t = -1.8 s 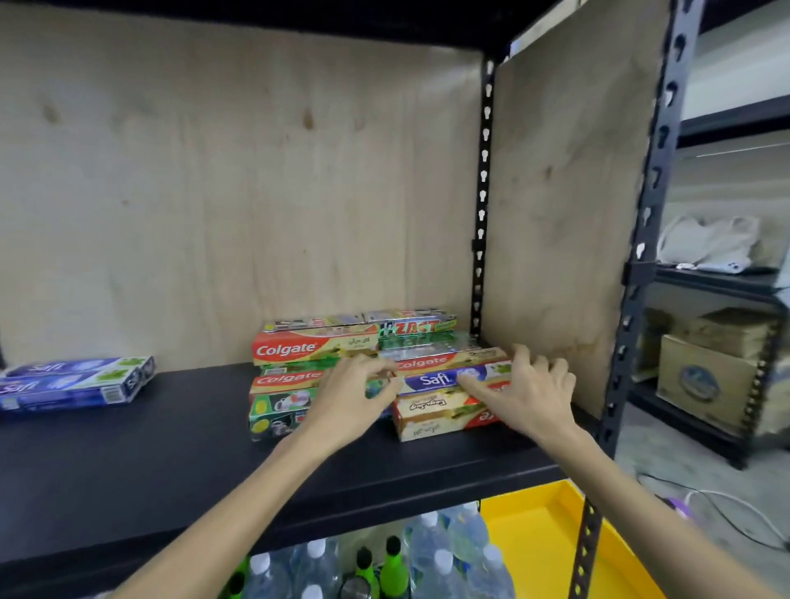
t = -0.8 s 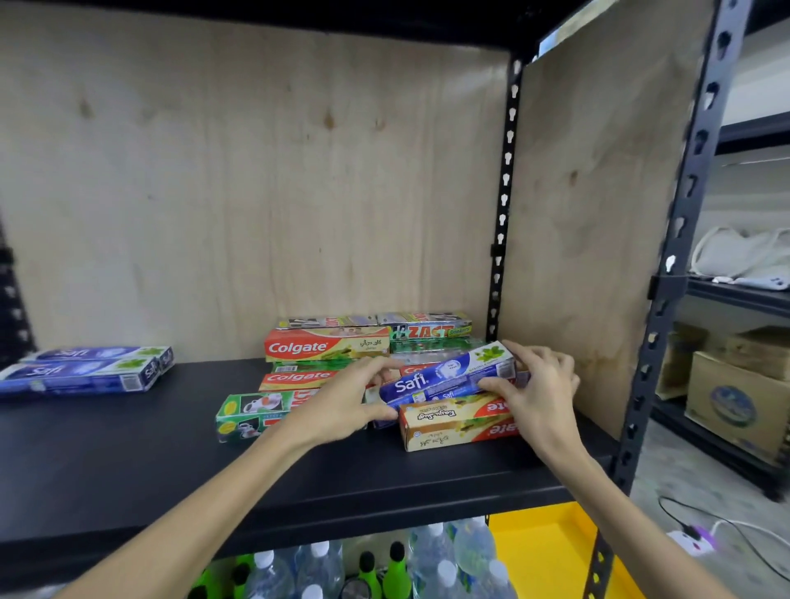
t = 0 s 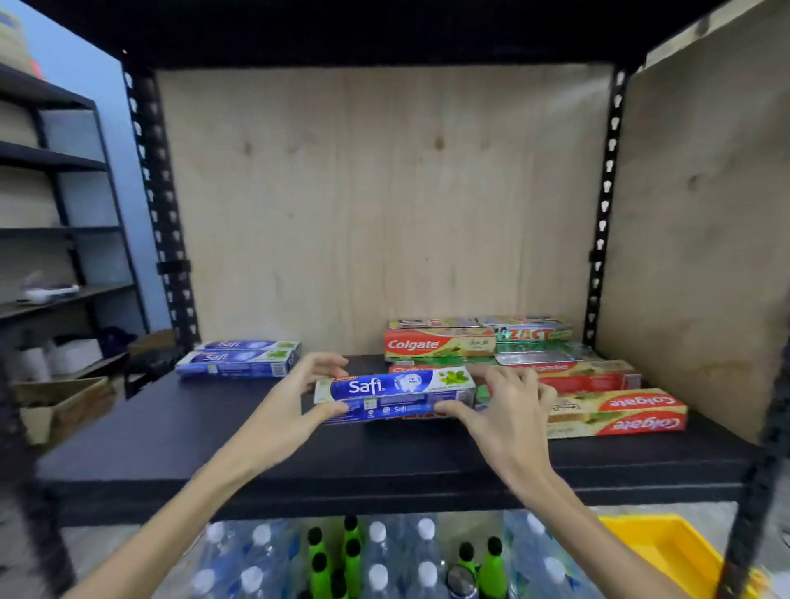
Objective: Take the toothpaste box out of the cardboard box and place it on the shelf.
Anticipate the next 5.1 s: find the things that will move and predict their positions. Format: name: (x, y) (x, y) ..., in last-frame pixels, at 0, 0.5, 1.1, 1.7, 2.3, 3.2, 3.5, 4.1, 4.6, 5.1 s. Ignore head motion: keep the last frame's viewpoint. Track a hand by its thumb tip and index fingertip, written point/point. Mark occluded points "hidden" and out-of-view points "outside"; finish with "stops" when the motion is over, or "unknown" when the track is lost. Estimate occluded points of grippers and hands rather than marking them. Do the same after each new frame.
blue Safi toothpaste box: (395, 393) (220, 408) (233, 374) (231, 375) stops
red and cream Colgate toothpaste box: (439, 343) (439, 343) (439, 343) (439, 343) (439, 343) (471, 348) (531, 349) (557, 346) stops
silver Zact Smokers toothpaste box: (432, 324) (432, 324) (432, 324) (432, 324) (432, 324) (432, 324) (432, 324) (437, 329) (427, 334) (418, 368)
left hand: (343, 406)/(345, 366) (159, 418)/(165, 394) (194, 383)/(181, 374) (196, 387)/(180, 363) (273, 376)/(256, 349) (433, 334)/(427, 334) (488, 340)/(478, 321) (419, 331)/(402, 318) (403, 338)/(395, 329) (380, 368)/(367, 355)
right hand: (435, 403)/(466, 375) (251, 406)/(289, 392) (251, 385)/(295, 363) (245, 383)/(280, 359) (294, 369)/(329, 336) (503, 340)/(521, 339) (559, 339)/(591, 331) (480, 324)/(490, 305) (450, 337)/(456, 312) (451, 371)/(454, 346)

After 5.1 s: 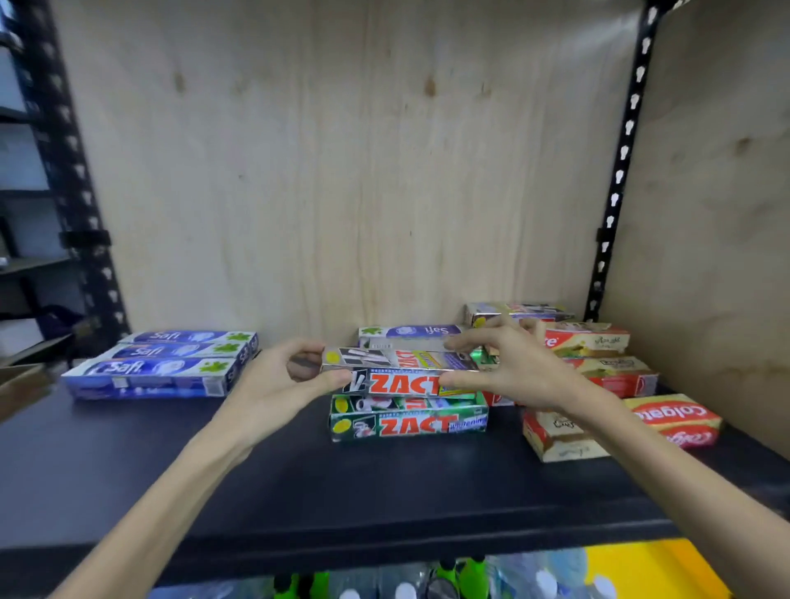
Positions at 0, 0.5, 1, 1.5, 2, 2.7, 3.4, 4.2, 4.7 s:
silver Zact Smokers toothpaste box: (400, 371) (407, 446) (418, 446) stops
blue Safi toothpaste box: (411, 333) (411, 333) (411, 333) (402, 334) (339, 349) (336, 319) (220, 432) (158, 453) (171, 419)
left hand: (351, 375)/(336, 356) (351, 477)/(327, 434) (350, 367)/(341, 353) (364, 337)/(357, 324) (314, 354)/(303, 338) (275, 320)/(267, 306) (67, 482)/(52, 427) (47, 571)/(7, 526) (50, 465)/(37, 421)
right hand: (443, 377)/(445, 343) (457, 469)/(462, 412) (448, 369)/(454, 344) (419, 328)/(425, 326) (381, 329)/(367, 318) (356, 323)/(381, 289) (197, 478)/(256, 427) (168, 480)/(155, 446) (176, 430)/(214, 386)

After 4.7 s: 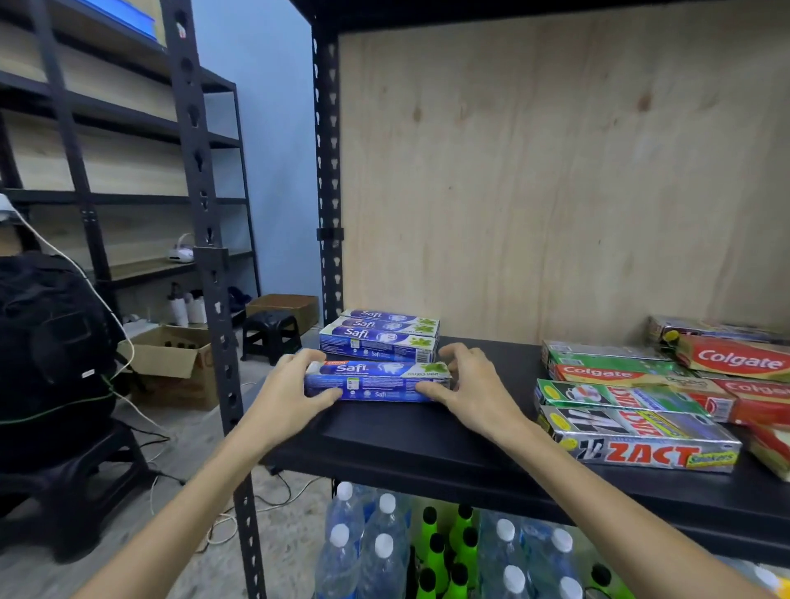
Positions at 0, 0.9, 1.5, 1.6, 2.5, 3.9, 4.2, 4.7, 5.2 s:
blue Safi toothpaste box: (378, 380) (371, 357) (373, 357) (373, 357) (372, 357) (366, 354) stops
silver Zact Smokers toothpaste box: (605, 350) (605, 350) (605, 350) (605, 350) (605, 350) (605, 350) (576, 348) (517, 345) (515, 334)
left hand: (340, 392)/(328, 360) (337, 363)/(319, 332) (335, 362)/(321, 327) (335, 366)/(318, 326) (358, 365)/(325, 330) (520, 340)/(514, 321) (526, 348)/(533, 336) (474, 346)/(476, 337) (474, 319)/(473, 319)
right hand: (419, 384)/(438, 356) (402, 358)/(424, 346) (404, 366)/(431, 348) (405, 367)/(435, 354) (435, 369)/(444, 356) (634, 346)/(635, 329) (608, 344)/(605, 338) (553, 334)/(553, 330) (546, 336)/(546, 323)

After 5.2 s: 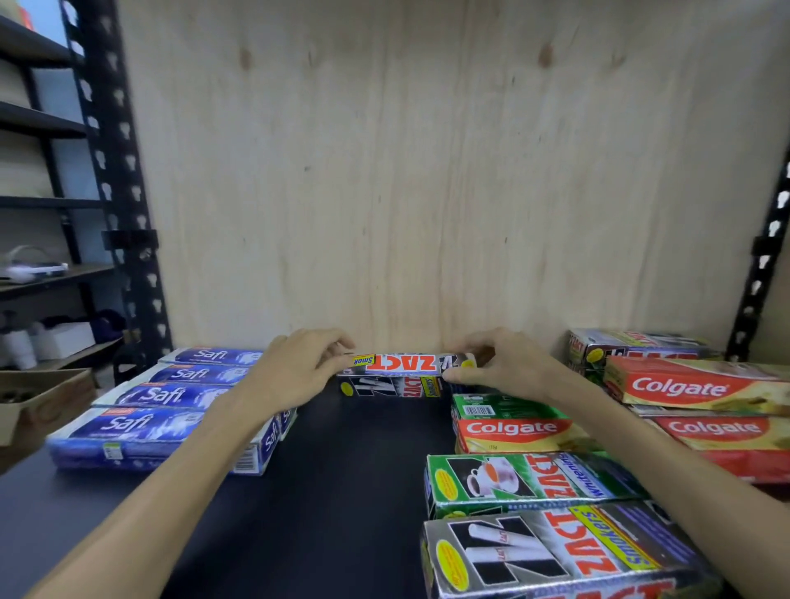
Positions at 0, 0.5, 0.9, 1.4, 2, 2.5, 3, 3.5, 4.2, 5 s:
silver Zact Smokers toothpaste box: (568, 552) (568, 552) (568, 552) (568, 552) (568, 552) (554, 562) (520, 592) (387, 382) (375, 393) (372, 389)
silver Zact Smokers toothpaste box: (405, 373) (399, 375) (400, 376) (374, 373) (374, 365) stops
left hand: (352, 354)/(353, 352) (335, 354)/(345, 356) (349, 374)/(333, 351) (319, 379)/(315, 357) (389, 384)/(389, 366) (496, 598)/(477, 563) outside/(395, 556) (296, 388)/(302, 346) (315, 389)/(322, 366) (329, 397)/(322, 352)
right hand: (447, 370)/(449, 349) (454, 358)/(455, 360) (444, 370)/(452, 333) (415, 378)/(424, 335) (480, 389)/(487, 356) (668, 528)/(653, 509) outside/(638, 545) (435, 402)/(465, 356) (409, 411)/(434, 378) (401, 400)/(422, 344)

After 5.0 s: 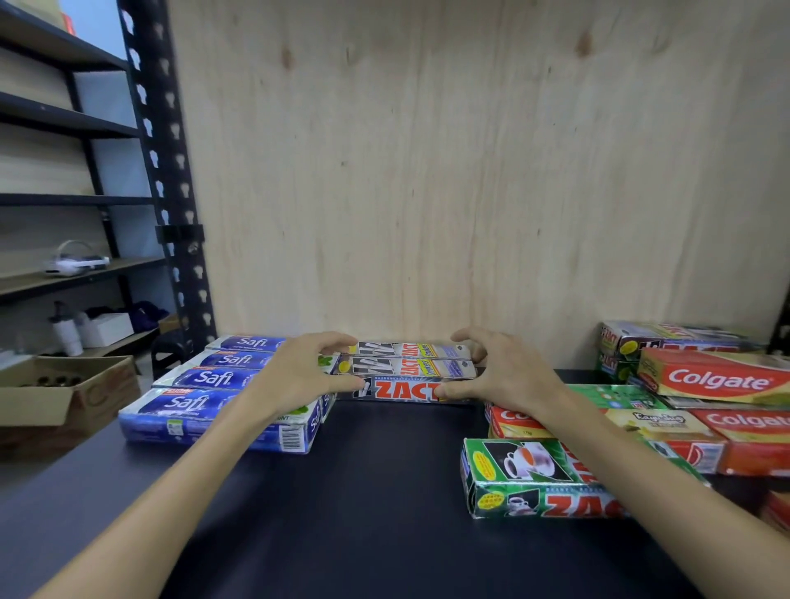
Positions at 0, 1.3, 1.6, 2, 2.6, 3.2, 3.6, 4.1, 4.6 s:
green Zact Whitening toothpaste box: (568, 478) (577, 480) (586, 502) (631, 500) (647, 503) stops
silver Zact Smokers toothpaste box: (676, 337) (676, 337) (676, 337) (676, 337) (667, 337) (665, 317) (652, 350) (499, 488) (405, 538)
left hand: (366, 383)/(358, 341) (576, 528)/(532, 412) (587, 557)/(529, 434) (648, 565)/(571, 448) (665, 325)/(617, 317) (655, 321)/(599, 297) (641, 353)/(576, 309) (443, 565)/(397, 486) outside/(289, 492)
right hand: (435, 387)/(454, 334) (630, 521)/(614, 426) (659, 556)/(626, 443) (707, 551)/(663, 439) (725, 321)/(754, 305) (742, 313)/(781, 286) (769, 362)/outside (613, 579)/(653, 475) outside/(538, 550)

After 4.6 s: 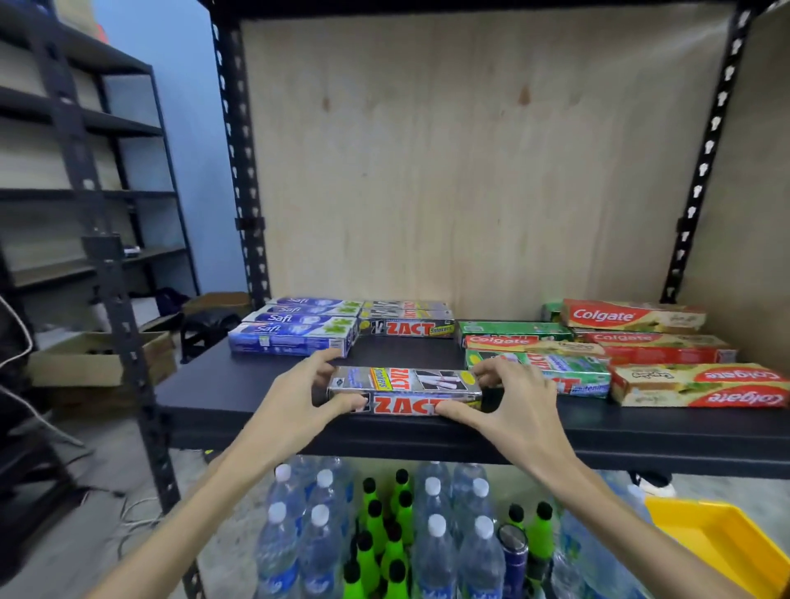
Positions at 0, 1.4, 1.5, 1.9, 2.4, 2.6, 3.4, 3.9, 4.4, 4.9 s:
silver Zact Smokers toothpaste box: (405, 389) (377, 378) (373, 376) (376, 368) (413, 319) (408, 320) (406, 327) stops
left hand: (362, 398)/(346, 353) (354, 406)/(355, 369) (338, 397)/(350, 361) (336, 381)/(329, 353) (380, 322)/(376, 305) (374, 329)/(371, 312) (373, 329)/(366, 298) (380, 336)/(362, 304) (377, 330)/(363, 297) (381, 323)/(365, 303)
right hand: (438, 402)/(469, 376) (423, 388)/(436, 341) (420, 386)/(437, 327) (412, 372)/(419, 339) (441, 322)/(454, 307) (436, 328)/(445, 311) (430, 336)/(447, 305) (429, 333)/(447, 301) (429, 332)/(444, 309) (425, 325)/(441, 300)

